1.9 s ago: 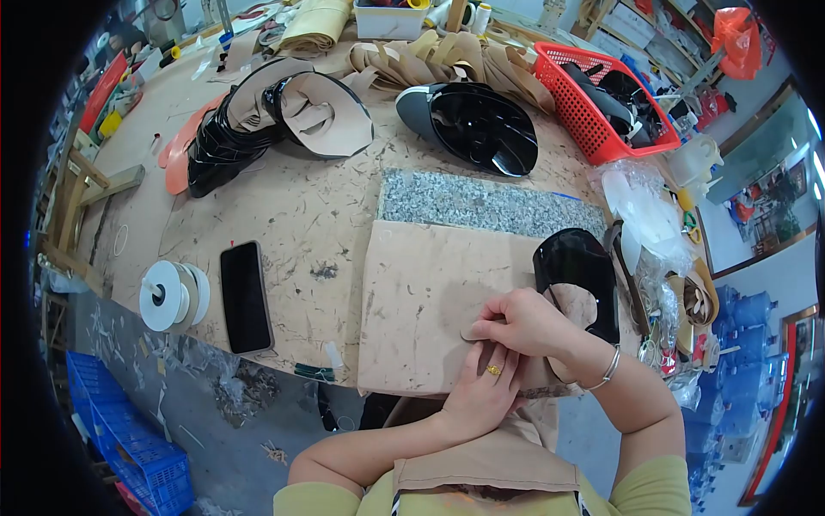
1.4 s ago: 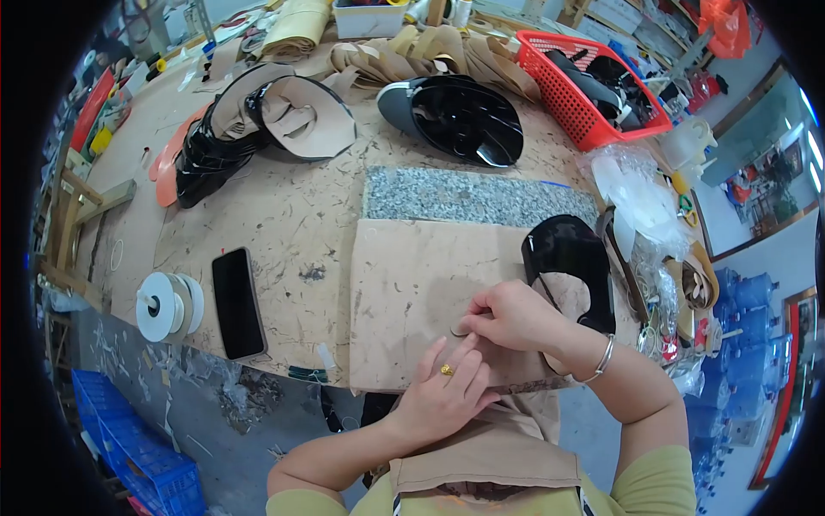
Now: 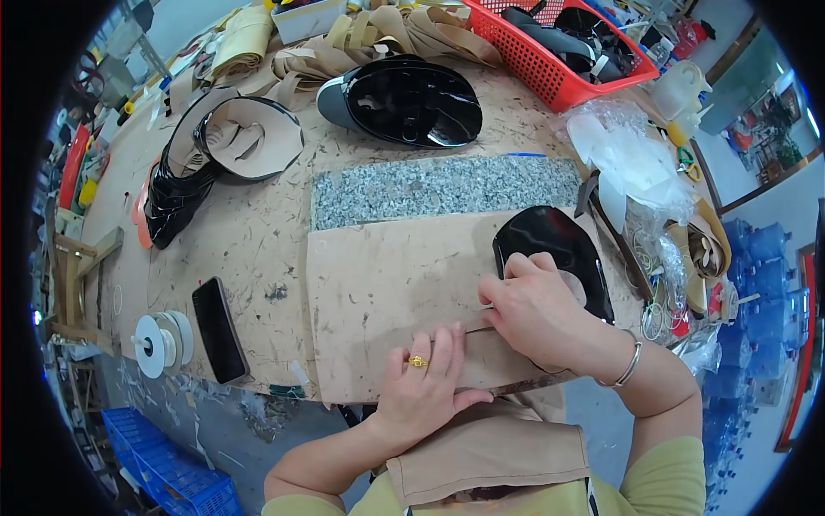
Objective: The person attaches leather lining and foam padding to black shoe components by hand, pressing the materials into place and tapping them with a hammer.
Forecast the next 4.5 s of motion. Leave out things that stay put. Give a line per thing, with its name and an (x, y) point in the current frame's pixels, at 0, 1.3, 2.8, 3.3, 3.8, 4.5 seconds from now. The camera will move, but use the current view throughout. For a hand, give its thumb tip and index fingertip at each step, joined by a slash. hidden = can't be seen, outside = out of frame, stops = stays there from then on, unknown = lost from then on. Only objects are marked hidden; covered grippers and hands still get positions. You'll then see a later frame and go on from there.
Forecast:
black shoe upper with tan lining: (552, 258) (510, 293) (544, 243) (462, 168) (452, 325) (260, 135)
hammer with wooden handle: (616, 241) (616, 241) (673, 287) (531, 207) (541, 295) (591, 261)
left hand: (488, 394)/(455, 331) (515, 364)/(515, 301) (607, 290)/(594, 261) (444, 218)/(451, 212) (427, 315)/(451, 295) (218, 161)/(225, 155)
right hand: (490, 318)/(493, 305) (550, 291)/(562, 290) (664, 308)/(682, 272) (546, 227)/(546, 192) (547, 326)/(542, 285) (601, 296)/(604, 258)

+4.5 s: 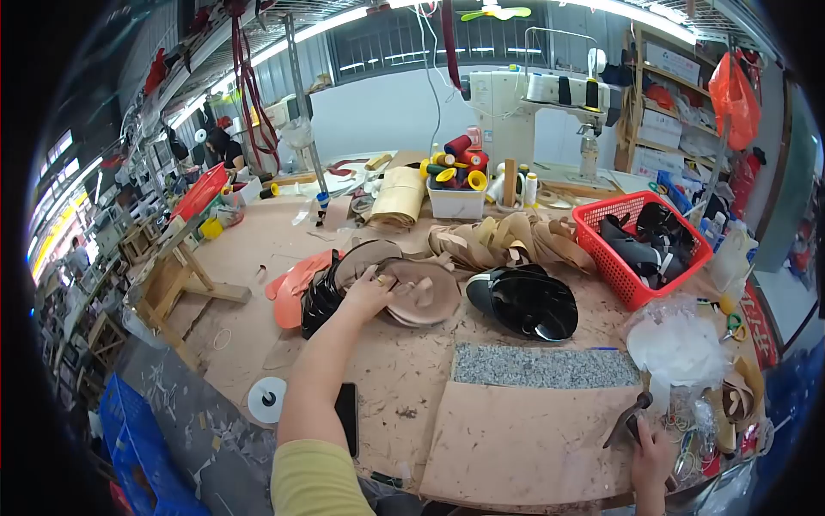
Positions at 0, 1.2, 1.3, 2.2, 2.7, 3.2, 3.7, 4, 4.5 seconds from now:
black shoe upper with tan lining: (419, 292) (387, 256) stops
hammer with wooden handle: (637, 423) (666, 418) stops
black shoe upper with strap: (531, 302) (532, 288) (531, 289) (572, 490) (566, 434) (565, 372) (545, 384) stops
white foam pad: hidden hidden hidden hidden hidden hidden hidden (651, 340) (688, 326)
left hand: (381, 297)/(387, 294) (508, 272)/(501, 267) (501, 271)/(498, 266) (528, 460)/(572, 479) (544, 379)/(567, 367) (542, 327)/(552, 324) (633, 348)/(626, 317) (655, 327)/(644, 316) (683, 322)/(680, 313)
right hand: (640, 448)/(645, 420) (563, 305)/(563, 303) (568, 309)/(568, 307) (598, 462)/(596, 440) (597, 453)/(599, 447) (596, 434)/(607, 396) (667, 347)/(673, 344) (652, 342)/(660, 339) (686, 335)/(696, 329)

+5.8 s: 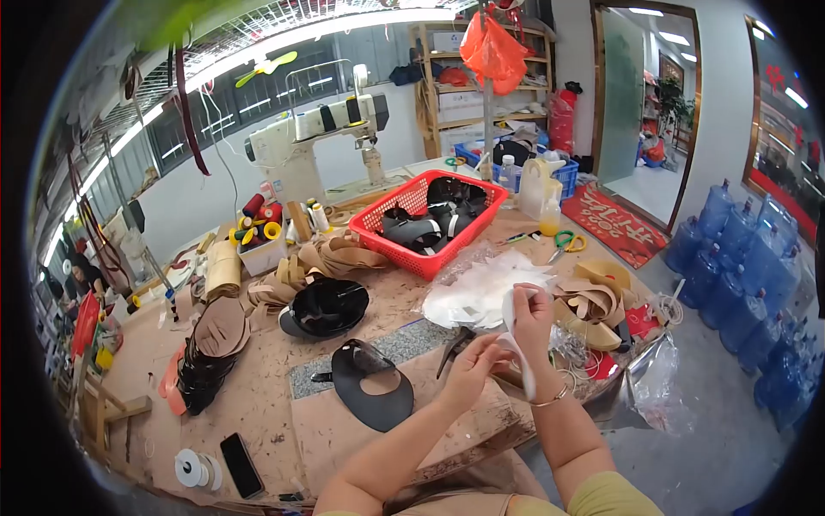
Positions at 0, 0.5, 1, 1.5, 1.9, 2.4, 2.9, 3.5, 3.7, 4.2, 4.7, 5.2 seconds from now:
black shoe upper with strap: (371, 390) (371, 390) (371, 390) (373, 386) (373, 384) (374, 383) (375, 401) (389, 420) stops
white foam pad: (521, 359) (401, 400) (383, 409) (394, 409) (392, 412) (377, 414) (398, 432) hidden hidden hidden (395, 437) (395, 437)
bunch of tan leather linings: (592, 303) (592, 303) (592, 303) (592, 303) (592, 303) (592, 303) (590, 301) (607, 274) (616, 230) (578, 317) (570, 328) (570, 328)
tan leather lining piece: hidden hidden hidden hidden hidden hidden hidden hidden hidden (606, 277) (543, 316) (420, 314)
left hand: (492, 347)/(502, 340) (386, 401)/(383, 396) (362, 430)/(362, 411) (381, 417)/(369, 393) (380, 420)/(367, 394) (440, 437)/(416, 400) (411, 450)/(409, 424) (538, 394)/(548, 376) (589, 329)/(601, 284) (548, 348)/(570, 334) (530, 344)/(531, 313) (400, 385)/(388, 367)
right hand: (518, 289)/(516, 288) (501, 274)/(509, 267) (390, 411)/(392, 388) (402, 414)/(407, 388) (401, 414)/(401, 387) (448, 395)/(442, 384) (601, 286)/(610, 276) (622, 266)/(624, 255) (629, 220)/(624, 221) (631, 286)/(626, 276) (569, 340)/(554, 325) (456, 311)/(449, 299)

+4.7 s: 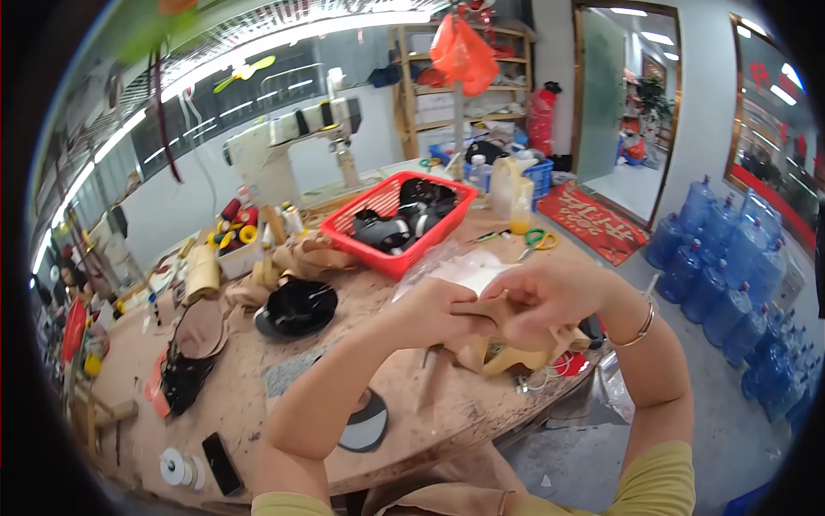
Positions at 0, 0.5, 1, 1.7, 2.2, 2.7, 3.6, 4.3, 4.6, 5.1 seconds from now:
black shoe upper with strap: (365, 418) (365, 418) (365, 418) (365, 418) (365, 418) (365, 418) (365, 418) (340, 373) (341, 373) (351, 371)
tan leather lining piece: (490, 312) (370, 310) (371, 329) (331, 377) (274, 384) (286, 400) (335, 402) (349, 408) (351, 407) (340, 402)
left hand: (479, 340)/(482, 310) (353, 379)/(340, 361) (343, 356)/(334, 336) (323, 384)/(288, 338) (269, 375)/(258, 355) (246, 387)/(273, 378) (327, 413)/(327, 407) (337, 419)/(324, 401) stops
right hand: (514, 335)/(499, 321) (404, 307)/(397, 296) (388, 280)/(384, 270) (277, 310)/(270, 301) (238, 356)/(226, 324) (296, 383)/(301, 383) (356, 389)/(350, 380) (382, 411)/(375, 393) (381, 411)/(378, 394) (376, 411)/(374, 389)

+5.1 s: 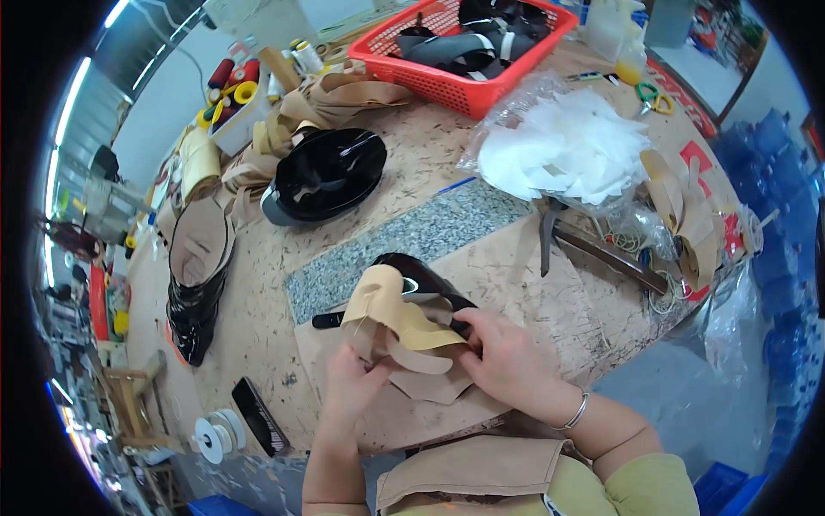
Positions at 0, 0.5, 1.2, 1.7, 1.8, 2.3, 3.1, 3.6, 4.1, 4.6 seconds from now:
black shoe upper with strap: (415, 279) (427, 277) (423, 275) (403, 305) (407, 312) (417, 325) (347, 344) (364, 315) (366, 295) (334, 333)
tan leather lining piece: (402, 333) (408, 331) (409, 327) (397, 323) (394, 322) (403, 324) (369, 320) (342, 290) (354, 311) (373, 313)
left hand: (395, 358)/(382, 330) (390, 360)/(376, 335) (397, 364)/(380, 334) (376, 337)/(361, 324) (374, 338)/(360, 318) (375, 325)/(364, 308) (354, 307)/(365, 300) (352, 293)/(358, 290) (359, 306)/(341, 298) (351, 285)/(351, 279)
right hand: (462, 349)/(459, 316) (463, 351)/(458, 313) (463, 353)/(456, 314) (430, 383)/(413, 368) (427, 376)/(412, 363) (408, 384)/(399, 361) (405, 375)/(385, 339) (399, 374)/(389, 323) (403, 364)/(400, 324) (396, 362)/(396, 339)

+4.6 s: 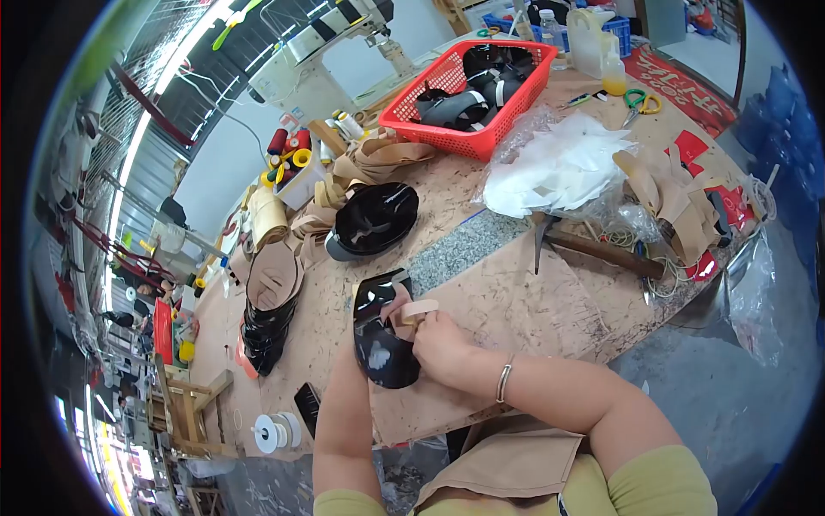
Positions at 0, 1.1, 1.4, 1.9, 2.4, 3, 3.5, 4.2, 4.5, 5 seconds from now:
black shoe upper with strap: (383, 333) (387, 332) (392, 327) (422, 320) (428, 323) (445, 312) (442, 312) (441, 309) (443, 305) (446, 314)
tan leather lining piece: (412, 317) (402, 320) (404, 318) (436, 349) (441, 351) (462, 346) (459, 347) (458, 344) (461, 323) (472, 326)
left hand: (398, 302)/(398, 297) (409, 299)/(406, 299) (381, 352)/(371, 348) (461, 404)/(460, 382) (467, 407)/(465, 388) (498, 410)/(470, 377) (500, 392)/(478, 365) (486, 393)/(477, 366) (480, 362)/(467, 339) (487, 369)/(472, 345)
right hand: (430, 356)/(432, 339) (432, 363)/(428, 330) (454, 343)/(447, 315) (480, 341)/(475, 311) (488, 359)/(474, 353) (496, 333)/(501, 328) (482, 328)/(475, 317) (475, 325)/(469, 314) (477, 318)/(475, 302) (486, 309)/(484, 304)

